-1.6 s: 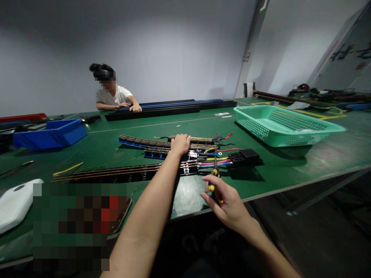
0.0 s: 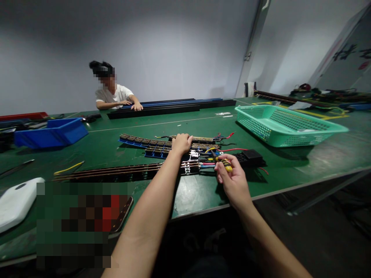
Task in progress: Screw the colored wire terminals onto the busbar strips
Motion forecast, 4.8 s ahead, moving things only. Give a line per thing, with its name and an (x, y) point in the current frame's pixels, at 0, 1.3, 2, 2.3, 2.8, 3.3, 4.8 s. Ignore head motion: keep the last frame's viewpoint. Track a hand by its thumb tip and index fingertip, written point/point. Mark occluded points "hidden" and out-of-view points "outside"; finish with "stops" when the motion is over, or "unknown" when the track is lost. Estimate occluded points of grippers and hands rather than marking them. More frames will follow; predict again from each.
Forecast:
yellow-handled needle-nose pliers: (221, 164) (218, 164) (230, 130) (217, 144) (237, 135) (235, 196) (225, 187)
right hand: (218, 163)/(219, 160) (207, 163)/(210, 166) (229, 115)/(224, 124) (209, 143)/(215, 142) (237, 122)/(234, 130) (247, 226)/(237, 195) (217, 187)/(219, 195)

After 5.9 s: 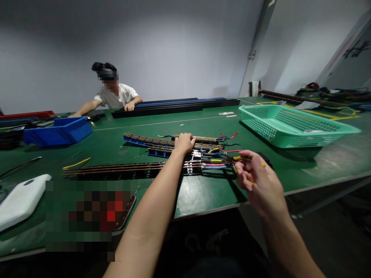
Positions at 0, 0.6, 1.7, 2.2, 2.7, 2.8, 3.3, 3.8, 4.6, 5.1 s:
yellow-handled needle-nose pliers: (241, 161) (222, 162) (218, 147) (242, 152) (240, 179) (228, 180) (220, 179) (231, 186) (211, 168) (239, 163)
right hand: (251, 152)/(239, 155) (211, 163)/(213, 165) (210, 149)/(217, 145) (246, 145)/(242, 143) (232, 198)/(234, 175) (218, 193)/(217, 176) (207, 194)/(210, 191) (223, 183)/(226, 189) (204, 182)/(201, 181) (248, 156)/(235, 155)

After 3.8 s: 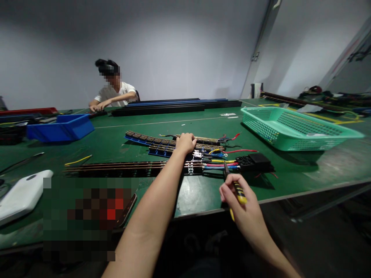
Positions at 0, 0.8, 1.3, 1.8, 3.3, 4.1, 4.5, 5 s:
yellow-handled needle-nose pliers: (233, 187) (212, 169) (242, 164) (223, 161) (235, 127) (239, 139) (233, 191) (223, 179)
right hand: (225, 183)/(227, 190) (205, 182)/(202, 181) (251, 157)/(238, 156) (214, 160)/(215, 163) (228, 125)/(228, 125) (232, 135)/(234, 134) (221, 207)/(225, 192) (216, 189)/(211, 176)

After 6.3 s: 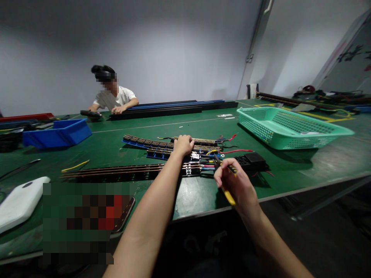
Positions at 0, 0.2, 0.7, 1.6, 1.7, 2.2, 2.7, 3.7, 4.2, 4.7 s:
yellow-handled needle-nose pliers: (225, 175) (218, 167) (222, 166) (215, 168) (214, 163) (244, 129) (218, 145) (230, 198) (222, 173) (226, 183)
right hand: (232, 169)/(223, 171) (220, 159)/(216, 163) (227, 156)/(220, 161) (206, 172)/(206, 171) (207, 163)/(208, 165) (236, 128)/(239, 118) (212, 148)/(213, 145) (230, 217)/(223, 200) (214, 190)/(205, 182) (218, 173)/(224, 181)

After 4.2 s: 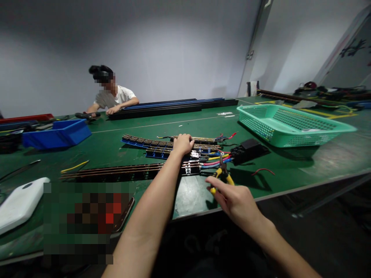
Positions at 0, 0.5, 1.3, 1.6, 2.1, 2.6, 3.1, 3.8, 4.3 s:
yellow-handled needle-nose pliers: (221, 172) (226, 182) (220, 172) (221, 165) (219, 173) (212, 173) (243, 160) (237, 155) (242, 125)
right hand: (214, 190)/(205, 181) (217, 172)/(224, 181) (221, 164)/(216, 167) (219, 157)/(216, 160) (206, 181)/(208, 169) (201, 172)/(204, 174) (247, 155)/(239, 148) (232, 151)/(228, 151) (239, 121)/(242, 118)

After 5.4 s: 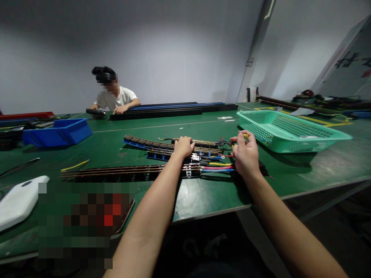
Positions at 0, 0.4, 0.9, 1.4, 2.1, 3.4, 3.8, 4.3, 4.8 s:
yellow-handled needle-nose pliers: (241, 139) (220, 196) (218, 180) (220, 181) (229, 184) (236, 156) (217, 168) (246, 147) (230, 134)
right hand: (240, 131)/(239, 135) (208, 213)/(210, 194) (210, 192)/(207, 180) (209, 183)/(214, 185) (230, 203)/(226, 190) (239, 151)/(232, 149) (209, 174)/(208, 175) (254, 141)/(248, 140) (223, 131)/(223, 135)

